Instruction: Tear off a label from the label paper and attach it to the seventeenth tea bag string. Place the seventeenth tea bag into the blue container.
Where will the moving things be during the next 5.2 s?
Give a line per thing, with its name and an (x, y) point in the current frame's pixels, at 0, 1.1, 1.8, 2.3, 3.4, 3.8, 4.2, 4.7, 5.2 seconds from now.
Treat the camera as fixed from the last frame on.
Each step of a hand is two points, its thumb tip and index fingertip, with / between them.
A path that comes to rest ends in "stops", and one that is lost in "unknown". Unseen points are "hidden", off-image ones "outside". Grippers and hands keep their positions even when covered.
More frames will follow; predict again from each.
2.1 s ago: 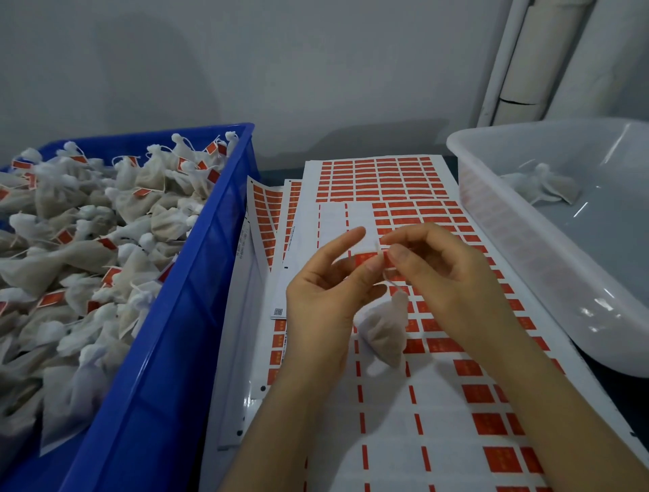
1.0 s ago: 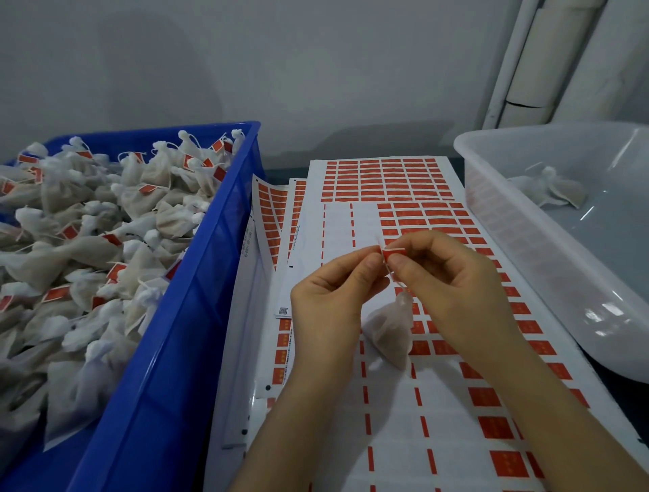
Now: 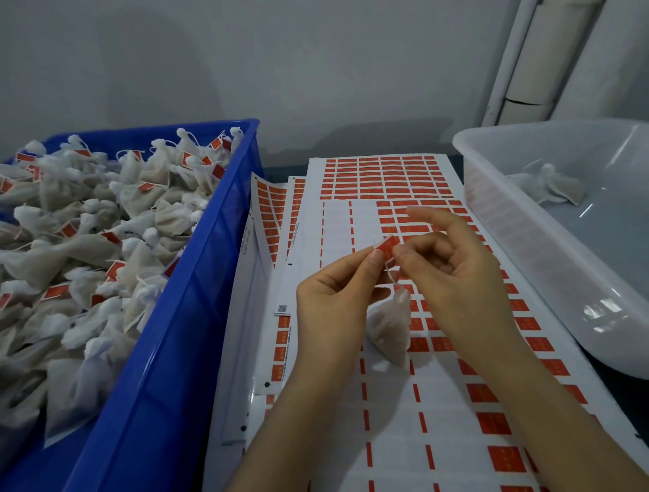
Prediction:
white drawstring tea bag: (389, 328) (391, 328) (392, 327) (391, 331) (375, 281) (316, 209) (221, 248) (109, 295) (109, 295)
small red label: (387, 248) (385, 251) (373, 266) (372, 274) hidden hidden hidden hidden hidden
white drawstring tea bag: (525, 187) (525, 187) (525, 187) (525, 187) (525, 187) (525, 187) (525, 187) (525, 187) (508, 176)
left hand: (381, 255)/(384, 241) (373, 250)/(383, 252) (366, 258)/(372, 257) (365, 265)/(374, 267) (355, 241)/(365, 246) (292, 194)/(304, 198) unknown
right hand: (397, 250)/(405, 211) (382, 253)/(385, 241) (375, 264)/(382, 262) (369, 269)/(380, 276) (370, 267)/(370, 270) (395, 246)/(390, 251) (391, 258)/(384, 258) (418, 211)/(417, 213) (498, 197)/(500, 166)

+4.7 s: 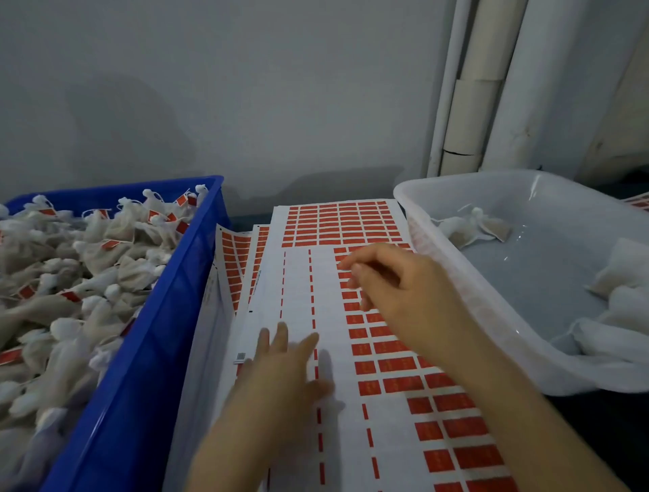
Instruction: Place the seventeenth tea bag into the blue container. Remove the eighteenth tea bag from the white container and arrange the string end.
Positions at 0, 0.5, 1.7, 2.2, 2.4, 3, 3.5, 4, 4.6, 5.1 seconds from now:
white drawstring tea bag: (456, 230) (440, 220) (341, 325) (350, 335) (345, 334) (340, 331) (333, 325) (337, 328) stops
left hand: (334, 373)/(317, 321) (347, 357)/(320, 337) (344, 284)/(369, 305) (338, 295)/(346, 297) (368, 305)/(362, 318) (360, 311)/(357, 315) (355, 306)/(364, 313) (346, 311)/(353, 308) (339, 307)/(358, 334) (346, 331)/(351, 331)
right hand: (346, 264)/(340, 268) (434, 239)/(434, 212) (343, 272)/(334, 273) (368, 282)/(359, 276) (364, 284)/(356, 282) (383, 268)/(377, 285) (389, 266)/(385, 282) (368, 282)/(360, 291) (329, 331)/(330, 344) (338, 317)/(342, 320)

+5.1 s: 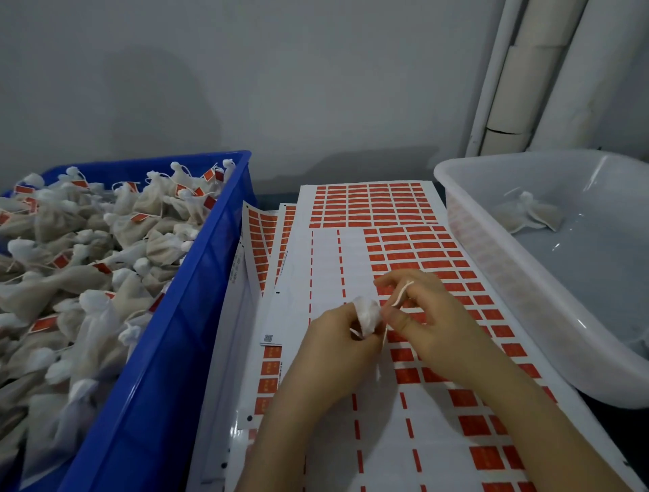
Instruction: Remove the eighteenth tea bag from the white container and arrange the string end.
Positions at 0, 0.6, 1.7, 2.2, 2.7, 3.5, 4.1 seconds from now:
white drawstring tea bag: (368, 319) (365, 320) (363, 310) (373, 304) (379, 315) (386, 329) (386, 341)
left hand: (380, 320)/(386, 321) (377, 311)/(369, 303) (369, 299)/(366, 303) (357, 274)/(372, 268) (364, 277)/(378, 282) (387, 293)/(396, 284) (393, 302)/(403, 309)
right hand: (374, 305)/(379, 308) (365, 328)/(356, 310) (375, 314)/(377, 313) (376, 298)/(373, 300) (389, 289)/(388, 280) (391, 297)/(385, 282) (379, 295)/(380, 290)

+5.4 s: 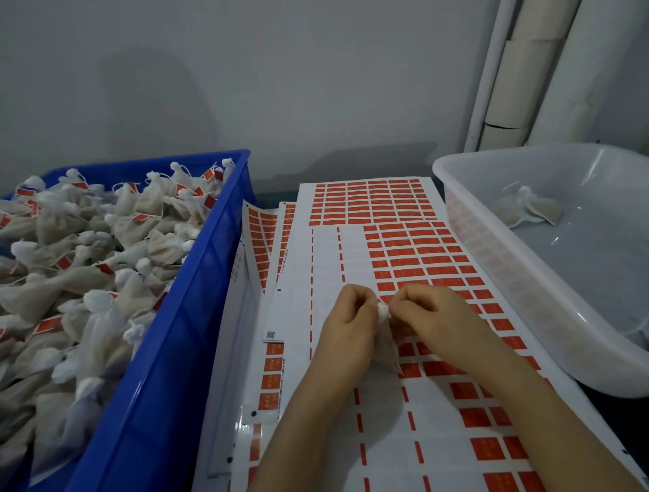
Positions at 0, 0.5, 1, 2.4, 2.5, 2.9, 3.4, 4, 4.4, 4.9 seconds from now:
white drawstring tea bag: (385, 341) (386, 341) (387, 330) (391, 343) (393, 344) (403, 346) (390, 378) (403, 381) (384, 387) (376, 372)
left hand: (368, 287)/(379, 297) (376, 286)/(391, 289) (349, 259)/(395, 272) (398, 296)/(400, 298) (398, 298)/(400, 300) (410, 291)/(396, 278) (412, 308)/(421, 317) (392, 290)/(404, 292) (398, 298)/(409, 302) (374, 285)/(382, 292)
right hand: (385, 292)/(386, 310) (381, 291)/(373, 283) (397, 270)/(387, 281) (427, 261)/(429, 274) (425, 262)/(428, 272) (429, 257)/(422, 265) (424, 260)/(412, 245) (406, 268)/(395, 256) (410, 258)/(401, 253) (409, 287)/(402, 280)

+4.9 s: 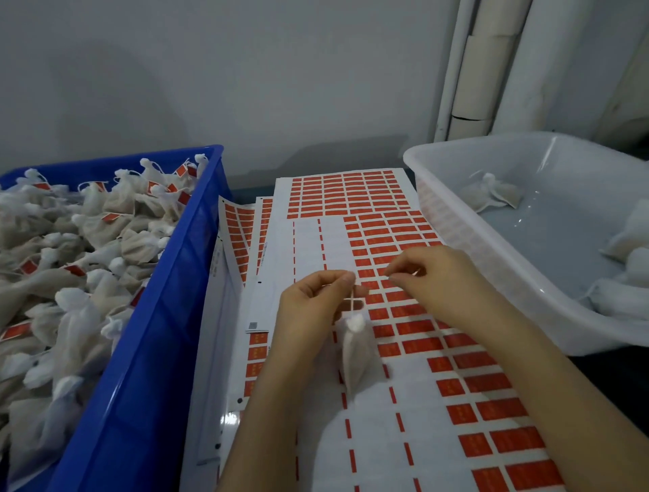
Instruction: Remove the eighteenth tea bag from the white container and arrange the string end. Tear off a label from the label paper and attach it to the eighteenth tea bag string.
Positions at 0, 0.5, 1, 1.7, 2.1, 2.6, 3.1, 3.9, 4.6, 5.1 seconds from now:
white drawstring tea bag: (357, 351) (346, 356) (336, 357) (335, 356) (340, 358) (343, 360) (344, 362) (341, 355) (345, 357) (349, 352)
small red label: (398, 348) (398, 348) hidden hidden hidden (402, 343) (409, 318) (361, 246) (348, 263) (350, 259)
left hand: (351, 269)/(359, 275) (353, 273)/(360, 275) (354, 265)/(364, 273) (353, 268)/(362, 273) (353, 268)/(361, 271) (358, 268)/(368, 272) (359, 266)/(365, 268) (340, 252)/(347, 251) (349, 260)/(367, 256) (364, 265)/(372, 253)
right hand: (385, 270)/(379, 264) (365, 359)/(373, 320) (371, 352)/(371, 327) (378, 366)/(381, 359) (381, 356)/(383, 339) (403, 333)/(400, 322) (432, 306)/(417, 319) (368, 248)/(364, 215) (355, 264)/(357, 221) (362, 255)/(367, 222)

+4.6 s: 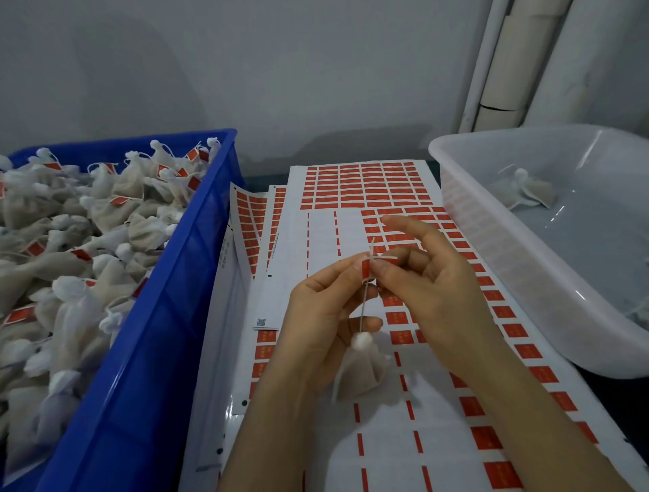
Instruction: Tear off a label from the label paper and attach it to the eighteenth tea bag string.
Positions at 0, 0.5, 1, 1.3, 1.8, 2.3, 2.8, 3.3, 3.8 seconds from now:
white drawstring tea bag: (360, 368) (365, 364) (364, 365) (365, 362) (369, 347) (361, 346) (368, 348) stops
small red label: (371, 267) (372, 262) (375, 264) (375, 264) (378, 256) (369, 258) (373, 256) (372, 255) (370, 261)
left hand: (369, 260)/(389, 257) (387, 268)/(394, 254) (388, 270)/(376, 242) (382, 260)/(345, 250) (379, 274)/(367, 240) (360, 257)/(359, 244) (366, 257)/(369, 245) (360, 250)/(370, 250) (359, 253)/(372, 252)
right hand: (377, 267)/(381, 217) (384, 256)/(392, 220) (380, 254)/(384, 256) (379, 252)/(384, 260) (383, 250)/(385, 251) (367, 262)/(382, 228) (375, 255)/(400, 222) (379, 256)/(402, 222) (376, 250)/(382, 241)

